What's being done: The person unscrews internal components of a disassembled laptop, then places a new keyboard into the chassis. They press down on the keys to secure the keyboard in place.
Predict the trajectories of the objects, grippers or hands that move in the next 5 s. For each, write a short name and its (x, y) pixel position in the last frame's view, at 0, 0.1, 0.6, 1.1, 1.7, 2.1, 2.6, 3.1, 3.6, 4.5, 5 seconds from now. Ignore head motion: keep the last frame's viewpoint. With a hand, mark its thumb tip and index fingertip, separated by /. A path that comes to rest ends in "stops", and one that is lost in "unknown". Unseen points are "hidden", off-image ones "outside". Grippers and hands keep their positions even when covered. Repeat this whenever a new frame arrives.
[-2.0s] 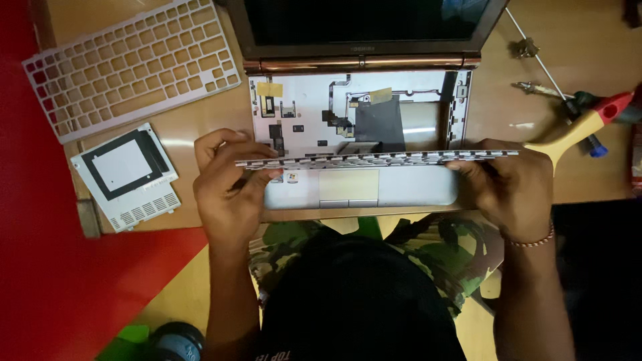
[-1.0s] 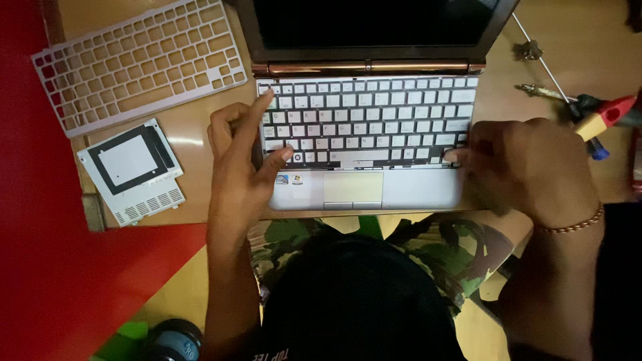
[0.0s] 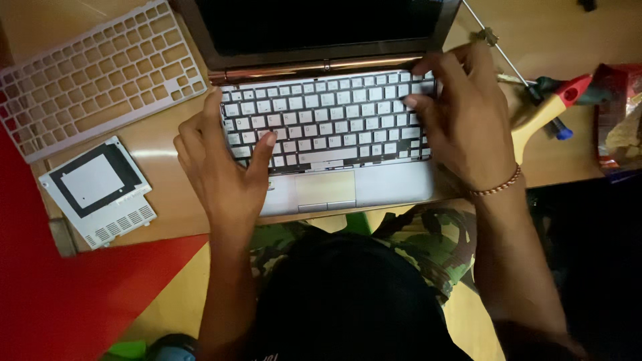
laptop keyboard with white keys: (327, 121) (331, 122) (326, 137) (325, 146) (331, 164) (334, 161) (335, 138) (338, 133) (336, 130) (341, 132) (344, 128)
left hand: (272, 136)/(218, 96) (274, 136)/(218, 94) (263, 154)/(229, 138) (259, 156)/(228, 147) (256, 169)/(242, 159) (256, 168)/(248, 163) (251, 158)/(247, 138) (256, 151)/(219, 107) (279, 146)/(244, 103) (389, 138)/(386, 90) (436, 134)/(402, 82)
right hand: (410, 98)/(422, 75) (407, 94)/(430, 78) (454, 89)/(439, 112) (470, 111)/(442, 122) (455, 172)/(465, 159) (452, 167)/(460, 152) (430, 142)/(459, 106) (428, 137)/(460, 100) (426, 132)/(440, 115) (398, 199)/(402, 188) (388, 213)/(404, 203)

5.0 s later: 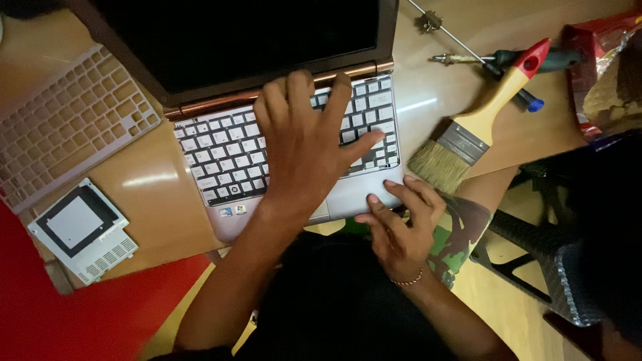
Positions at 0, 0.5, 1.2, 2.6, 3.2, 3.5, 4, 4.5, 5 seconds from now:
left hand: (388, 130)/(340, 83) (400, 146)/(369, 93) (382, 129)/(355, 66) (384, 138)/(357, 74) (381, 141)/(353, 78) (385, 134)/(355, 79) (382, 139)/(350, 92) (168, 207)/(178, 176) (170, 186)/(192, 194)
right hand: (359, 214)/(373, 202) (360, 212)/(373, 202) (359, 210)/(370, 198) (357, 211)/(371, 199) (365, 211)/(376, 194) (393, 146)/(400, 126) (386, 152)/(401, 152) (389, 150)/(403, 150) (387, 153)/(407, 128)

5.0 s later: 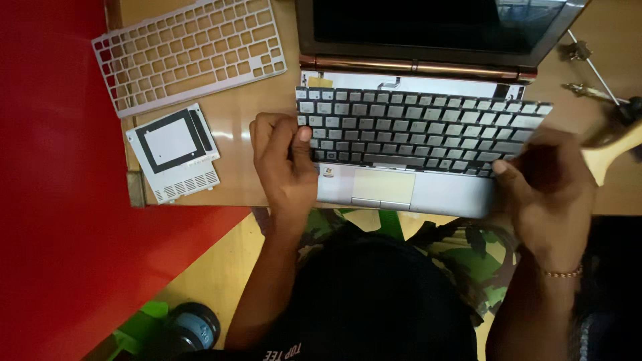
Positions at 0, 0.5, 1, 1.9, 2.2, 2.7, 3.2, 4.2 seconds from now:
left hand: (300, 131)/(305, 147) (303, 132)/(307, 147) (418, 219)/(412, 172) (401, 218)/(410, 136) (405, 219)/(407, 139) (373, 193)/(386, 149) (396, 151)/(389, 90) (370, 128)/(379, 85)
right hand: (499, 164)/(533, 145) (529, 131)/(541, 123) (530, 131)/(531, 99) (481, 129)/(474, 96) (458, 117)/(455, 100) (406, 107)/(403, 87) (406, 112)/(397, 88) (511, 130)/(492, 95)

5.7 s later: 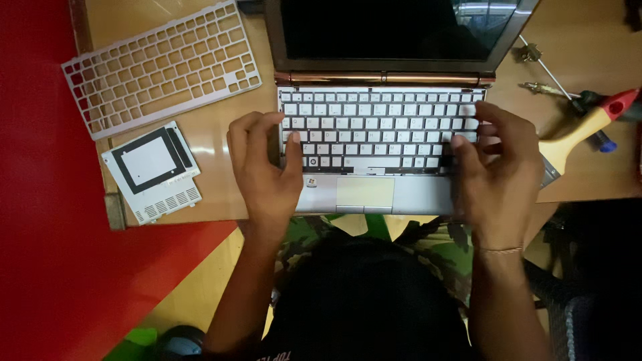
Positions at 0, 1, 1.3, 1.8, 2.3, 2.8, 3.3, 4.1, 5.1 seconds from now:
left hand: (290, 138)/(282, 120) (286, 124)/(277, 102) (284, 125)/(278, 103) (289, 122)/(279, 95) (315, 120)/(299, 95) (314, 120)/(302, 95) (315, 126)/(303, 102) (299, 127)/(254, 93) (306, 117)/(302, 92)
right hand: (460, 146)/(477, 111) (487, 113)/(501, 97) (485, 114)/(485, 90) (480, 107)/(476, 100) (477, 106)/(489, 84) (489, 101)/(496, 97) (481, 104)/(490, 120) (457, 136)/(470, 94) (455, 152)/(471, 98)

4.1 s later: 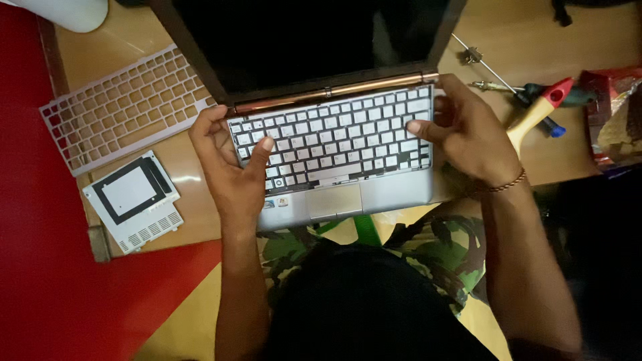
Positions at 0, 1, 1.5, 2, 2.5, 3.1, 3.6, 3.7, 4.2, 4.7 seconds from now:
left hand: (266, 142)/(218, 114) (270, 132)/(262, 109) (407, 132)/(407, 98) (402, 111)/(408, 90) (400, 117)/(414, 92) (398, 118)/(411, 94) (378, 111)/(403, 95) (354, 109)/(372, 94) (229, 135)/(241, 136) (248, 144)/(247, 124)
right hand: (413, 135)/(420, 97) (415, 151)/(422, 100) (402, 213)/(415, 194) (399, 206)/(407, 196) (405, 204)/(413, 194) (433, 108)/(422, 98) (412, 114)/(419, 113) (416, 115)/(424, 116) (420, 118)/(425, 118) (420, 115)/(416, 106)

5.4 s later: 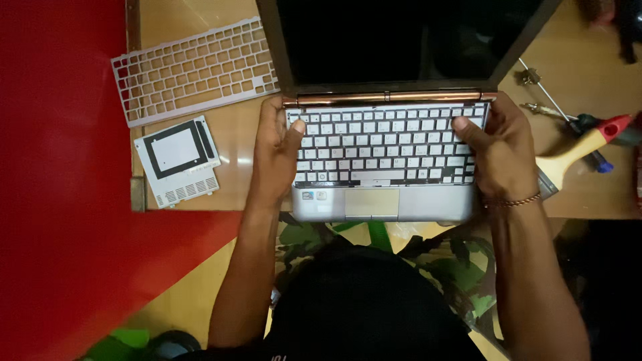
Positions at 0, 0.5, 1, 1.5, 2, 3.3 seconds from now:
left hand: (302, 123)/(299, 97) (302, 115)/(289, 79) (326, 126)/(318, 93) (406, 157)/(400, 108) (407, 158)/(402, 108) unknown
right hand: (453, 124)/(462, 100) (454, 119)/(491, 81) (460, 147)/(473, 117) (417, 205)/(421, 178) (419, 200)/(427, 167) (475, 198)/(474, 176)

